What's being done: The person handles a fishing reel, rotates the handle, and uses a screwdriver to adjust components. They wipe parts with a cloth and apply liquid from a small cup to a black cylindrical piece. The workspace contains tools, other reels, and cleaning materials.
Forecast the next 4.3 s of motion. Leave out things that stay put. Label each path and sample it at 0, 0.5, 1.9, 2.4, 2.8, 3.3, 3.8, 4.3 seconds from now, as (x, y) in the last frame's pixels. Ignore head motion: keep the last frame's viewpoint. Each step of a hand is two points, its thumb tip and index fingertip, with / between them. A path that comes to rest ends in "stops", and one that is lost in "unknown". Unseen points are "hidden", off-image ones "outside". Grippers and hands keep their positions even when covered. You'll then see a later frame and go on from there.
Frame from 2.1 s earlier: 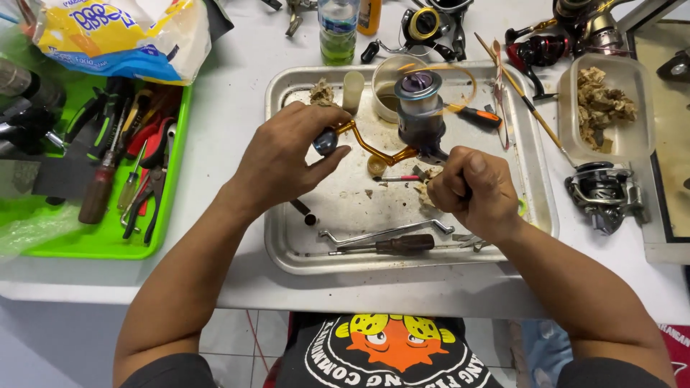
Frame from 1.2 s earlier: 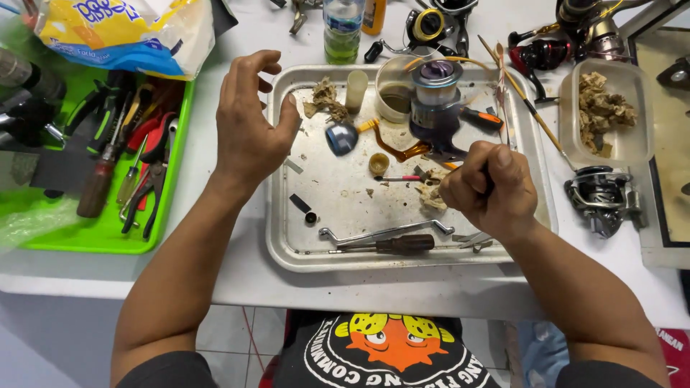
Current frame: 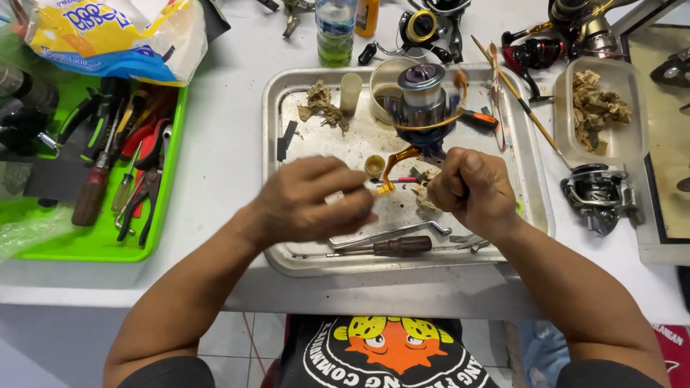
left hand: (375, 213)/(370, 200) (357, 212)/(359, 192) (276, 101)/(265, 71) (280, 103)/(270, 73) (284, 104)/(272, 75) (287, 109)/(283, 85) (351, 220)/(349, 159) (275, 107)/(253, 65)
right hand: (474, 153)/(458, 194) (495, 154)/(472, 197) (492, 148)/(474, 184) (494, 150)/(476, 185) (493, 151)/(476, 186) (494, 149)/(475, 184) (494, 140)/(474, 182) (493, 149)/(474, 191)

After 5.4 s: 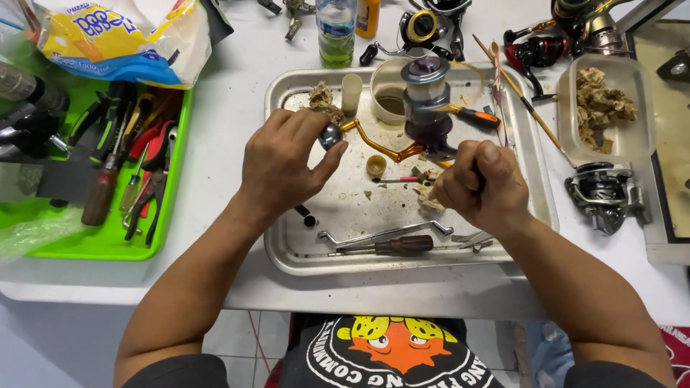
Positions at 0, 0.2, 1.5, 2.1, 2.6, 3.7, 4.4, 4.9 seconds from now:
dark spinning reel with orange-gold handle: (428, 120) (450, 108) (424, 122) (424, 127) (435, 119) (428, 122) (438, 114) (420, 129)
left hand: (346, 142)/(330, 124) (288, 117)/(280, 80) (292, 129)/(294, 96) (361, 192)/(358, 163) (282, 128)/(284, 87) (330, 137)/(330, 129) (366, 205)/(373, 179) (351, 172)/(346, 143)
right hand: (493, 144)/(475, 185) (532, 141)/(504, 185) (489, 155)/(475, 190) (468, 151)/(456, 193) (500, 157)/(480, 192) (483, 156)/(466, 198) (497, 139)/(478, 180) (468, 159)/(456, 201)

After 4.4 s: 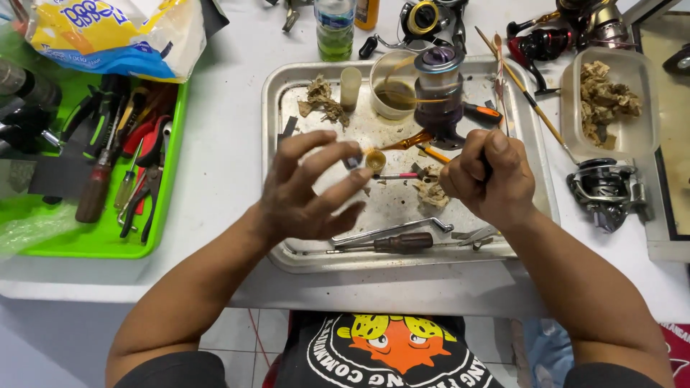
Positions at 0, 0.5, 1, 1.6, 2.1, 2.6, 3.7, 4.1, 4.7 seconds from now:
dark spinning reel with orange-gold handle: (439, 110) (420, 125) (444, 107) (447, 108) (421, 121) (431, 115) (436, 114) (447, 107) (444, 107)
left hand: (365, 203)/(372, 176) (350, 169)/(345, 139) (308, 124)/(293, 85) (376, 198)/(381, 179) (268, 112)/(252, 60) (317, 144)/(298, 108) (296, 118)/(273, 62) (307, 119)/(285, 72) (315, 124)/(292, 79)
right hand: (500, 135)/(479, 177) (470, 156)/(457, 198) (508, 133)/(487, 170) (518, 129)/(493, 173) (481, 160)/(469, 196) (500, 137)/(479, 176) (513, 140)/(490, 179) (527, 123)/(500, 165) (513, 123)/(493, 164)

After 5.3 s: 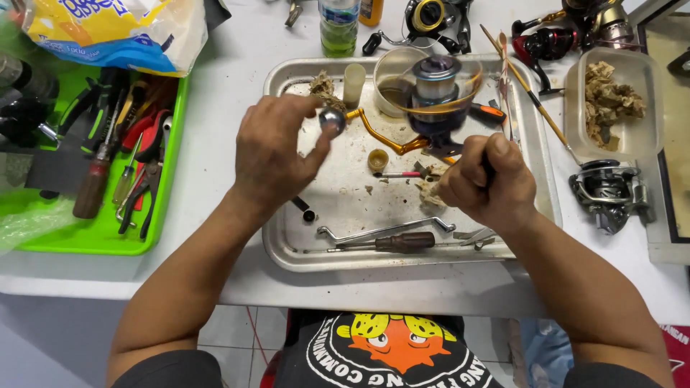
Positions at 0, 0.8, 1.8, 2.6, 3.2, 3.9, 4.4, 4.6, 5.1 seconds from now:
left hand: (335, 127)/(322, 105) (319, 118)/(299, 72) (397, 245)/(390, 214) (372, 222)/(378, 190) (276, 101)/(258, 47) (287, 100)/(275, 65) (290, 101)/(278, 69) (304, 103)/(292, 82) (373, 181)/(379, 165)
right hand: (503, 139)/(484, 181) (523, 131)/(503, 170) (489, 141)/(472, 183) (486, 146)/(472, 189) (488, 152)/(474, 189) (515, 141)/(493, 182) (525, 138)/(499, 180) (516, 140)/(493, 180) (519, 134)/(493, 182)

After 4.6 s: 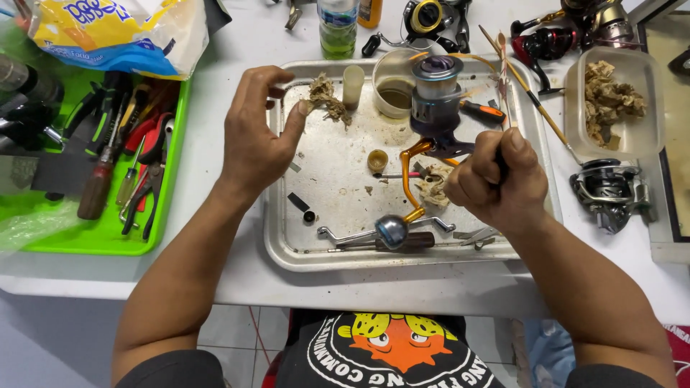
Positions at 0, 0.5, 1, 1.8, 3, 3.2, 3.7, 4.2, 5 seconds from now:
left hand: (304, 105)/(292, 84) (373, 182)/(379, 165) (349, 142)/(345, 116) (394, 233)/(403, 212) (299, 122)/(308, 82) (300, 121)/(310, 88) (363, 181)/(359, 141) (386, 222)/(391, 208) (339, 155)/(336, 110)
right hand: (514, 139)/(492, 180) (517, 134)/(493, 182) (497, 142)/(478, 186) (507, 129)/(486, 173) (508, 122)/(491, 168) (512, 121)/(494, 166) (512, 123)/(491, 167) (493, 137)/(475, 182) (524, 121)/(502, 165)

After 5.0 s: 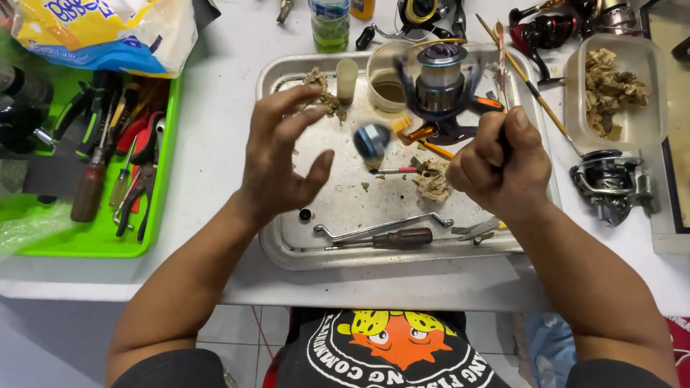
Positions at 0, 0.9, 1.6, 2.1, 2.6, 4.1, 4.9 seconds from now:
dark spinning reel with orange-gold handle: (441, 102) (420, 118) (429, 106) (420, 113) (412, 119) (435, 111) (440, 105)
left hand: (332, 152)/(327, 106) (271, 104)/(254, 53) (303, 115)/(289, 75) (391, 223)/(394, 215) (270, 97)/(239, 43) (255, 106)/(247, 58) (280, 111)/(267, 64)
right hand: (521, 114)/(499, 159) (486, 137)/(475, 177) (506, 115)/(489, 160) (486, 132)/(471, 173) (492, 137)/(477, 180) (509, 132)/(491, 175) (523, 121)/(499, 165)

